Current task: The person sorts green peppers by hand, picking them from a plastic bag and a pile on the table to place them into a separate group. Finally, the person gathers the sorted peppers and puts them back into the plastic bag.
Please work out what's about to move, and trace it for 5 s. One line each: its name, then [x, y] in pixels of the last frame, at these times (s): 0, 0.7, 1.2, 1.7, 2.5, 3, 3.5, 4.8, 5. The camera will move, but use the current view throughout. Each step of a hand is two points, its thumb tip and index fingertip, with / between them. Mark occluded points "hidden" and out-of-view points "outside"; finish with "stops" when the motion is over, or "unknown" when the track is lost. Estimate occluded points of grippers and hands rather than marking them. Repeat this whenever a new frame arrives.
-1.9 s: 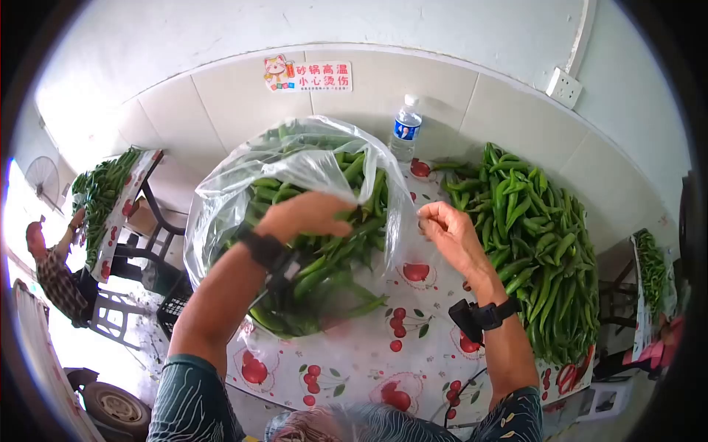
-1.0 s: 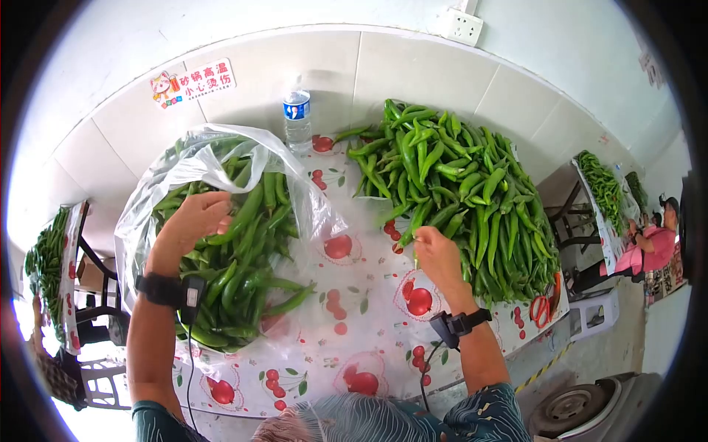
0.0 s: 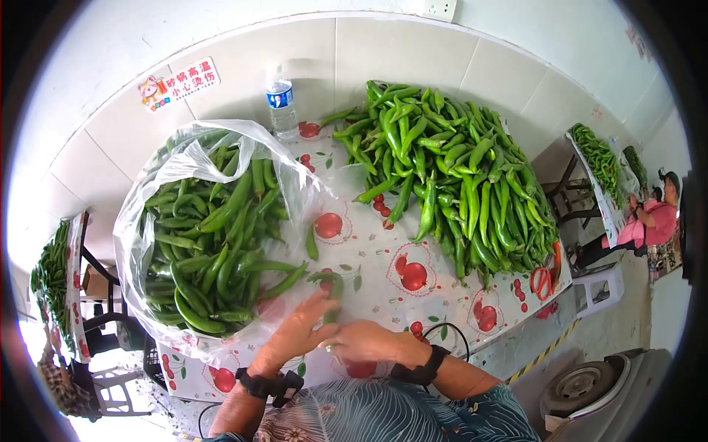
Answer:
few long green peppers: [332, 301] [323, 338] [325, 333] [325, 332] [327, 331] [326, 332] [326, 331] [184, 213] [163, 207]
short green pepper: [312, 242] [312, 242] [312, 242] [308, 255] [331, 285] stops
small handful of green peppers: hidden hidden [427, 208] [427, 208] [408, 208] [388, 232] hidden [352, 253] [351, 252]
left hand: [331, 329]/[337, 306] [318, 346]/[317, 328] [321, 347]/[324, 321] [322, 346]/[324, 320] [321, 346]/[325, 322] [321, 345]/[326, 318] [320, 344]/[323, 318] [181, 227]/[187, 215] [163, 195]/[167, 183]
right hand: [335, 351]/[330, 346] [288, 240]/[297, 232] [335, 257]/[333, 251] [312, 266]/[311, 252] [404, 224]/[416, 215] [384, 247]/[392, 239] [376, 206]/[372, 193] [365, 266]/[364, 248] [365, 265]/[364, 248]

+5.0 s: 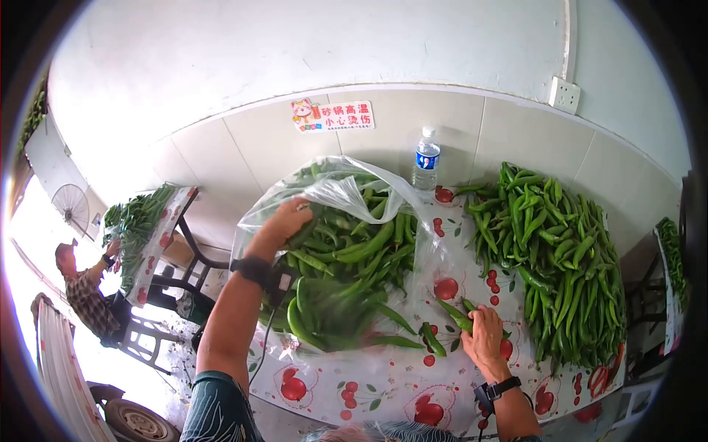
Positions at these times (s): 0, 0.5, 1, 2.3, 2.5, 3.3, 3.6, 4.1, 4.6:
small handful of green peppers: [459, 316] [459, 315] [462, 314] [455, 315] [417, 329] [304, 291] [269, 219] [286, 227] hidden
left hand: [308, 213]/[313, 204] [296, 215]/[295, 200] [307, 186]/[305, 173] [280, 359]/[285, 343] [274, 352]/[277, 337] [217, 228]/[223, 229] [207, 230]/[215, 232] [203, 229]/[213, 231] [208, 229]/[217, 236]
right hand: [466, 330]/[472, 315] [466, 332]/[471, 314] [467, 332]/[473, 315] [458, 331]/[464, 317] [425, 346]/[427, 326] [326, 302]/[305, 275] [284, 228]/[265, 206] [297, 236]/[280, 222] [299, 215]/[285, 199]

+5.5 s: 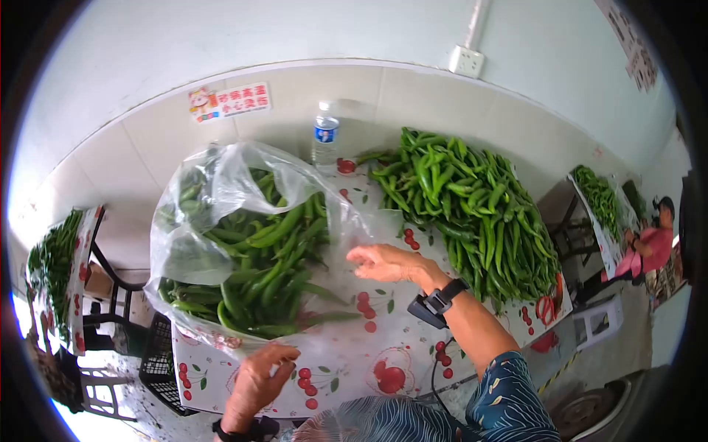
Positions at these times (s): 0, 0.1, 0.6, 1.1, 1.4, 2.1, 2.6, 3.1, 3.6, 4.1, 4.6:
large handful of green peppers: hidden hidden hidden hidden hidden [419, 243] [409, 260] [386, 303] stops
left hand: [292, 366]/[294, 355] [312, 375]/[313, 365] [319, 373]/[322, 370] [321, 368]/[323, 365] [322, 368]/[324, 365] [319, 372]/[321, 368] [322, 368]/[324, 366] [336, 377]/[331, 349] stops
right hand: [358, 273]/[351, 259] [385, 278]/[378, 265] [444, 184]/[453, 158] [428, 188]/[429, 155] [426, 200]/[420, 168] [412, 287]/[407, 280] [422, 274]/[431, 246] [410, 257]/[406, 244] [377, 212]/[379, 188] [390, 219]/[382, 200] [440, 262]/[432, 240]

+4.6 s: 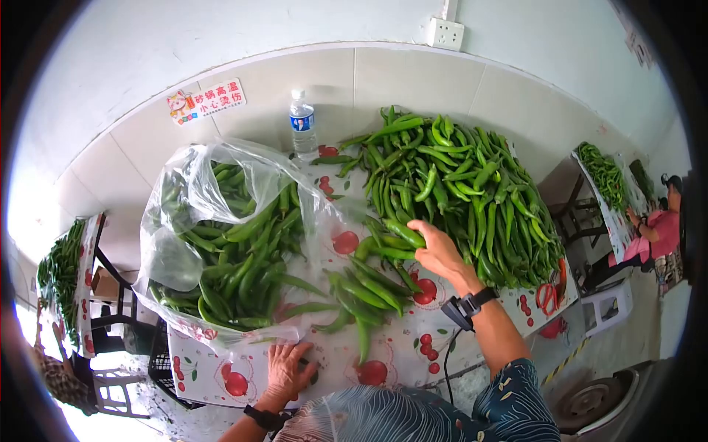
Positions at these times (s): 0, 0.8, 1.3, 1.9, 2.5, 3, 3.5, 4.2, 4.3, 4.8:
large handful of green peppers: [365, 294] [366, 295] [361, 298] [372, 302] [370, 302] [372, 302] [373, 302] [366, 304] [363, 300] [344, 297]
slender green pepper: [309, 308] [309, 308] [309, 308] [309, 308] [287, 298] hidden hidden hidden hidden hidden
left hand: [315, 366]/[309, 346] [316, 363]/[321, 347] [350, 392]/[358, 387] [358, 347]/[354, 323] [305, 304]/[307, 286] [200, 280]/[201, 257] [183, 251]/[187, 240] [358, 318]/[359, 308] [358, 319]/[354, 306] [353, 323]/[351, 298]
right hand: [420, 249]/[411, 225] [402, 296]/[400, 284] [378, 310]/[379, 281] [399, 320]/[401, 301] [410, 318]/[410, 301] [407, 319]/[410, 303] [408, 318]/[410, 305] [386, 328]/[389, 309] [373, 332]/[377, 310] [354, 337]/[352, 306]

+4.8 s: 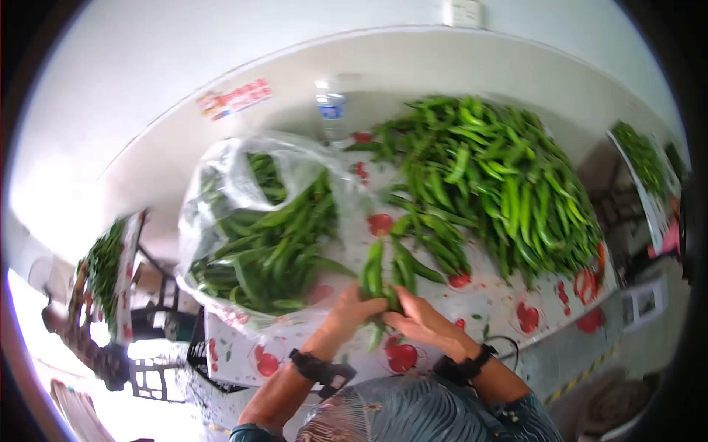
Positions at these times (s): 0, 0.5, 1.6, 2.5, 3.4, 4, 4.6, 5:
large handful of green peppers: [376, 278] [263, 279] [188, 235] hidden hidden hidden hidden hidden
handful of curved green peppers: hidden hidden hidden [412, 260] [397, 276] [398, 278] [312, 299] [242, 313]
left hand: [383, 304]/[383, 279] [258, 264]/[264, 262] [184, 245]/[172, 236] [242, 300]/[246, 286] [229, 337]/[214, 324] [240, 326]/[243, 319] [222, 329]/[227, 323] [207, 324]/[221, 320]
right hand: [383, 318]/[384, 288] [393, 306]/[390, 293] [410, 305]/[407, 292] [451, 253]/[454, 236] [404, 293]/[406, 256] [418, 292]/[412, 250] [328, 318]/[317, 271] [264, 322]/[240, 293]

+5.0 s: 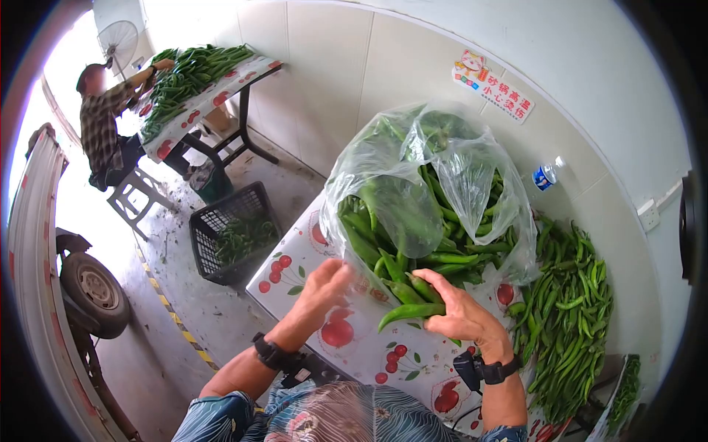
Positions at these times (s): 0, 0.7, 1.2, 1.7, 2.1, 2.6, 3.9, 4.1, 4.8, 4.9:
clear plastic bag of green peppers: [426, 208] [423, 208] [423, 206] [423, 204] [425, 209] [428, 222] stops
handful of curved green peppers: [412, 296] [381, 232] [378, 253] [360, 221] hidden hidden hidden hidden hidden hidden
small bunch of green peppers: hidden hidden hidden hidden hidden hidden [489, 341] [489, 340] [465, 333] [466, 335]
left hand: [347, 267]/[355, 271] [325, 279]/[335, 284] [333, 281]/[339, 288] [354, 283]/[359, 281] [364, 303]/[364, 297] [378, 324]/[386, 310] [457, 384]/[475, 370] [461, 372]/[481, 360] [459, 354]/[464, 324] [458, 357]/[462, 325]
right hand: [430, 323]/[419, 273] [408, 251]/[399, 203] [404, 269]/[388, 230] [367, 228]/[354, 204] [367, 267]/[351, 243] [466, 351]/[471, 334] [479, 369]/[493, 348] [480, 373]/[489, 355] [462, 357]/[475, 338] [461, 358]/[475, 339]

